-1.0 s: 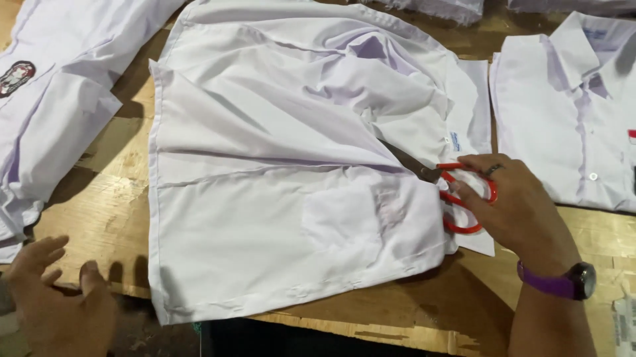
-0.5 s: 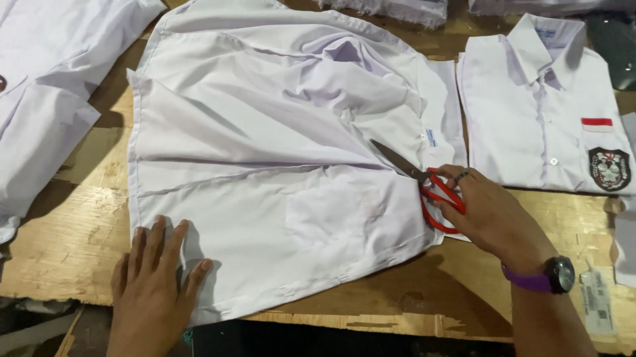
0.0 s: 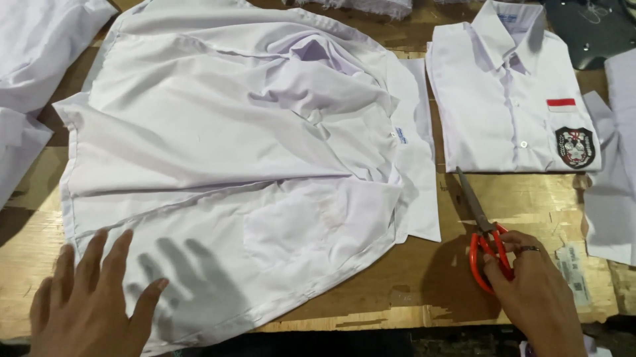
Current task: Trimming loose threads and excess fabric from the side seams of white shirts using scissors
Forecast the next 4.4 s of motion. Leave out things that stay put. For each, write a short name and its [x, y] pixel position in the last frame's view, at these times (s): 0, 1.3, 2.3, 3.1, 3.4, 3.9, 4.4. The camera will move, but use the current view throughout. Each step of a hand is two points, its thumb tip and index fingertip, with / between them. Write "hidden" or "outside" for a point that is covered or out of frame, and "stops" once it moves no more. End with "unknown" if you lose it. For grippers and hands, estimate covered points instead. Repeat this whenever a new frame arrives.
inside-out white shirt: [248, 159] [239, 167] [241, 164] [237, 170] stops
left hand: [165, 282]/[127, 231] [339, 291]/[337, 251] [347, 265]/[345, 217] [344, 266]/[346, 216] [348, 264]/[347, 216] [397, 340]/[411, 311] outside
right hand: [488, 256]/[501, 260] [397, 263]/[396, 257] [379, 243]/[376, 228] [383, 249]/[382, 230] [363, 243]/[363, 238] [424, 303]/[423, 313] [440, 285]/[431, 269]

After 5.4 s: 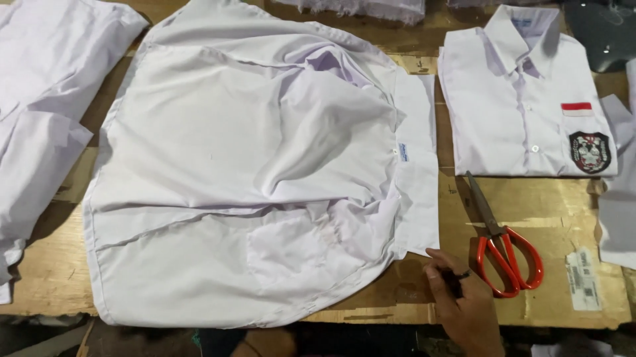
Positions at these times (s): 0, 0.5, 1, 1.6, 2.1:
inside-out white shirt: [253, 174] [253, 174] [253, 174] [273, 168] [276, 158]
right hand: [429, 269]/[426, 250] [433, 266]/[430, 251] [419, 240]/[415, 230] [372, 206]/[369, 200] [380, 195]/[374, 184]

